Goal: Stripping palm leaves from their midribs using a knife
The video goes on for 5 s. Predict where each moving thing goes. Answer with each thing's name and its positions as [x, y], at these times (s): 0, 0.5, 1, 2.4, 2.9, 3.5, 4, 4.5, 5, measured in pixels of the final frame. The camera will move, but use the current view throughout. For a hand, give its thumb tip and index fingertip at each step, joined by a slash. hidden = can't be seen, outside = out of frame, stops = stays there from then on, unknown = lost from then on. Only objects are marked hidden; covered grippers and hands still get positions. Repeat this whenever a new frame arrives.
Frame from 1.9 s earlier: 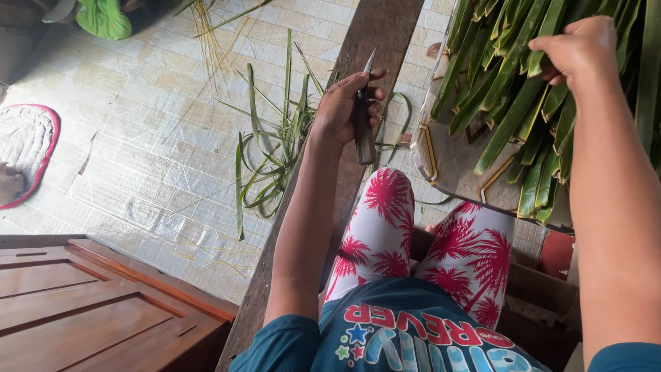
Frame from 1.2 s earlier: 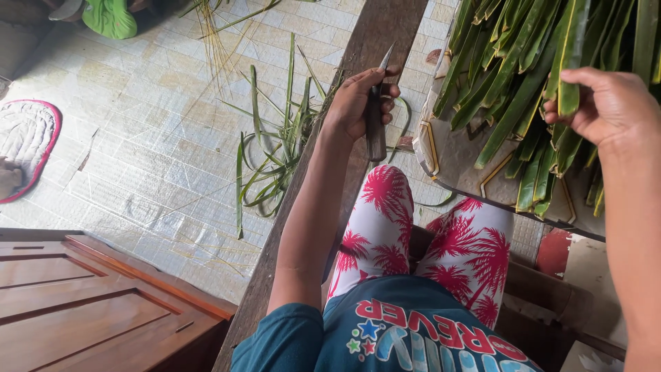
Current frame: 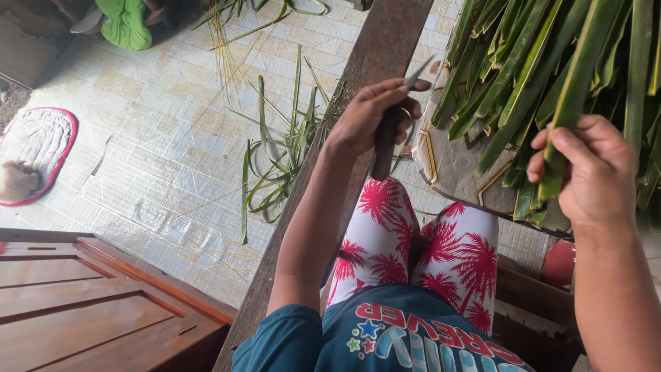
small knife with dark wooden handle: [393, 114] [414, 128] [412, 129] [408, 127] [410, 130] stops
green palm leaflet with thin midrib: [578, 88] [522, 84] [538, 89] [454, 63] [446, 62] [439, 61] [425, 55] [437, 55] [432, 58]
left hand: [404, 90]/[423, 84] [431, 101]/[449, 102] [429, 106]/[447, 104] [419, 104]/[435, 86] [420, 107]/[435, 93] [418, 104]/[434, 93] [411, 106]/[427, 100] [418, 102]/[434, 102] [420, 105]/[434, 108]
right hand: [557, 133]/[555, 127] [527, 114]/[522, 106] [542, 124]/[537, 117] [457, 81]/[457, 82] stops

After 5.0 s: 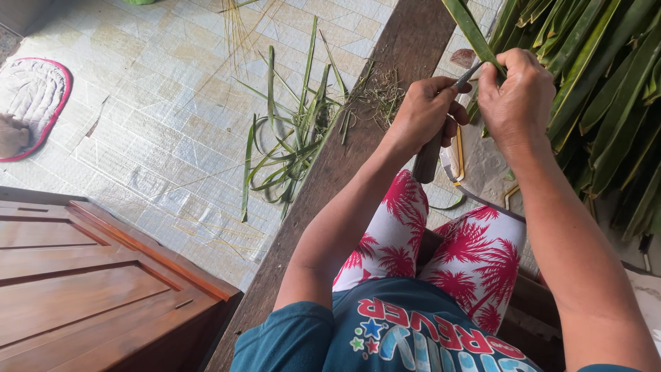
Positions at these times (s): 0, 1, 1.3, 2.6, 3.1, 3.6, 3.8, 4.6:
small knife with dark wooden handle: [444, 117] [417, 98] [399, 93] [331, 47] [331, 51] [327, 65] [312, 68] [374, 95]
green palm leaflet with thin midrib: [473, 35] [427, 51] [414, 65] [461, 100] [527, 100] [569, 101] [525, 58] [395, 59]
left hand: [456, 88]/[471, 92] [429, 72]/[438, 69] [410, 67]/[417, 73] [342, 16]/[347, 18] [337, 22]/[342, 22] [331, 29]/[338, 39] [308, 29]/[289, 20] [384, 47]/[383, 62]
right hand: [495, 65]/[499, 70] [474, 104]/[479, 104] [480, 122]/[484, 124] [565, 177]/[570, 174] unknown

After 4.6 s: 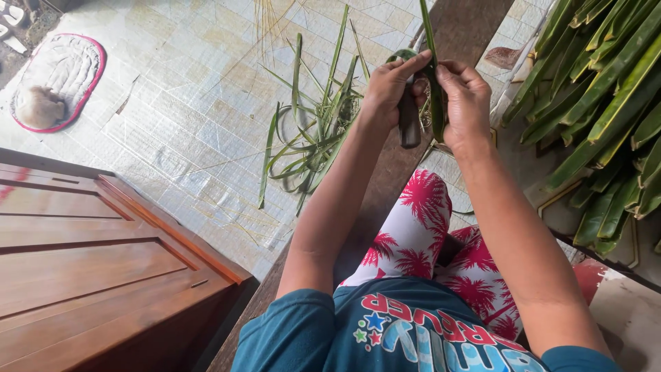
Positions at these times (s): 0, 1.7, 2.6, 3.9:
small knife with dark wooden handle: [408, 101] [393, 34] [414, 87] [431, 126]
green palm leaflet with thin midrib: [434, 67] outside [527, 212] [493, 191]
left hand: [425, 54]/[421, 68] outside/[391, 4] [431, 48]/[445, 47] [449, 103]/[461, 98]
right hand: [440, 69]/[438, 66] outside [595, 331]/[580, 317] [479, 127]/[469, 127]

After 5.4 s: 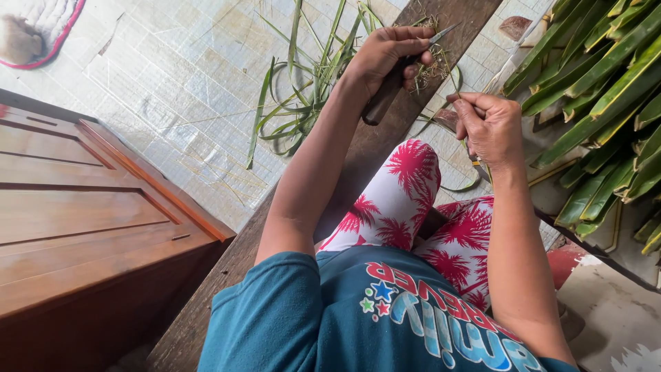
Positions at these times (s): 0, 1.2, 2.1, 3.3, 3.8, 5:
small knife with dark wooden handle: [401, 70] [412, 92] [412, 93] [414, 98] [385, 64] [421, 96]
green palm leaflet with thin midrib: [483, 160] [474, 172] [472, 173] [477, 168] [482, 169] [488, 166]
left hand: [424, 42]/[432, 34] [435, 67]/[444, 62] [433, 70]/[443, 64] [438, 75]/[448, 72] [401, 25]/[415, 15] [445, 76]/[455, 71]
right hand: [457, 104]/[450, 100] [455, 102]/[454, 89] [456, 102]/[457, 91] [460, 102]/[454, 95] [464, 105]/[456, 101] [475, 98]/[461, 98]

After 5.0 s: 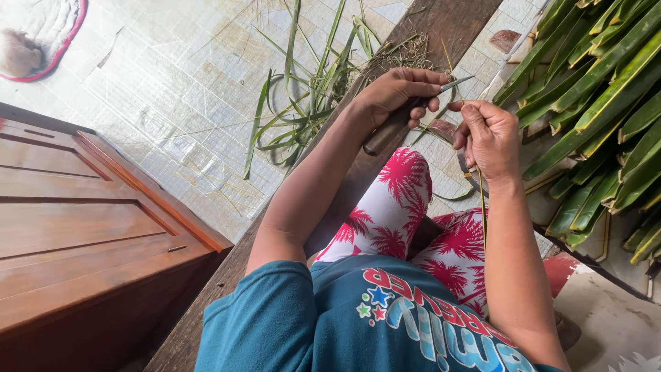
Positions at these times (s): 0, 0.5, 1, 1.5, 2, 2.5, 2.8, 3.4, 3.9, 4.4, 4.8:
small knife with dark wooden handle: [413, 106] [382, 67] [409, 101] [409, 105] [388, 75] [413, 106] [384, 72] [410, 105] [410, 104] [393, 91] [403, 102]
left hand: [436, 88]/[446, 83] [387, 32]/[398, 19] [431, 81]/[440, 77] [432, 87]/[442, 82] [400, 39]/[413, 33] [432, 87]/[440, 80] [397, 35]/[407, 29] [433, 84]/[443, 81] [432, 87]/[443, 82] [417, 63]/[426, 62] [428, 81]/[439, 73]
right hand: [464, 108]/[451, 109] [461, 114]/[448, 115] [460, 113]/[450, 112] [459, 113]/[449, 110] [457, 116]/[449, 111] [453, 111]/[454, 104] [453, 117]/[449, 110] [456, 113]/[452, 106] [460, 111]/[453, 105] [454, 114]/[449, 108] [460, 109]/[454, 106]

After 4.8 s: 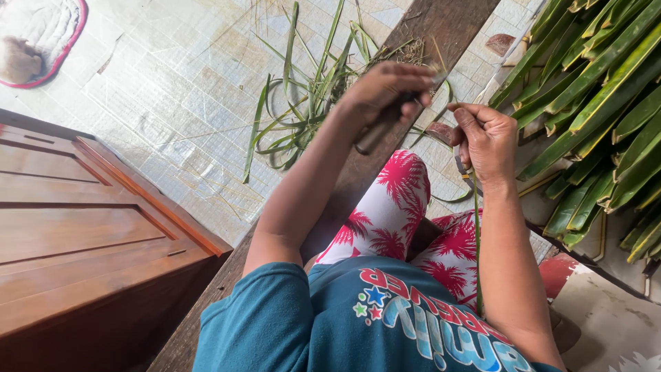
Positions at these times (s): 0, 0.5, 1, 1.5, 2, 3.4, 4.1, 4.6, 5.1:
small knife with dark wooden handle: [401, 104] [409, 106] [414, 113] [399, 99] [391, 96] [410, 113] [412, 112] [393, 93] [412, 115]
green palm leaflet with thin midrib: [473, 176] [469, 166] [465, 163] [464, 164] [466, 164] [466, 165] [471, 168] stops
left hand: [425, 83]/[436, 76] [427, 84]/[435, 78] [435, 93]/[440, 89] [421, 73]/[427, 74] [415, 69]/[424, 62] [430, 92]/[435, 88] [433, 94]/[442, 90] [413, 62]/[423, 61] [434, 97]/[441, 90]
right hand: [457, 111]/[450, 108] [455, 114]/[450, 109] [451, 115]/[450, 106] [445, 119]/[442, 110] [450, 116]/[446, 109] [453, 113]/[447, 108] [456, 115]/[446, 114] [453, 119]/[444, 118] [461, 112]/[449, 114]

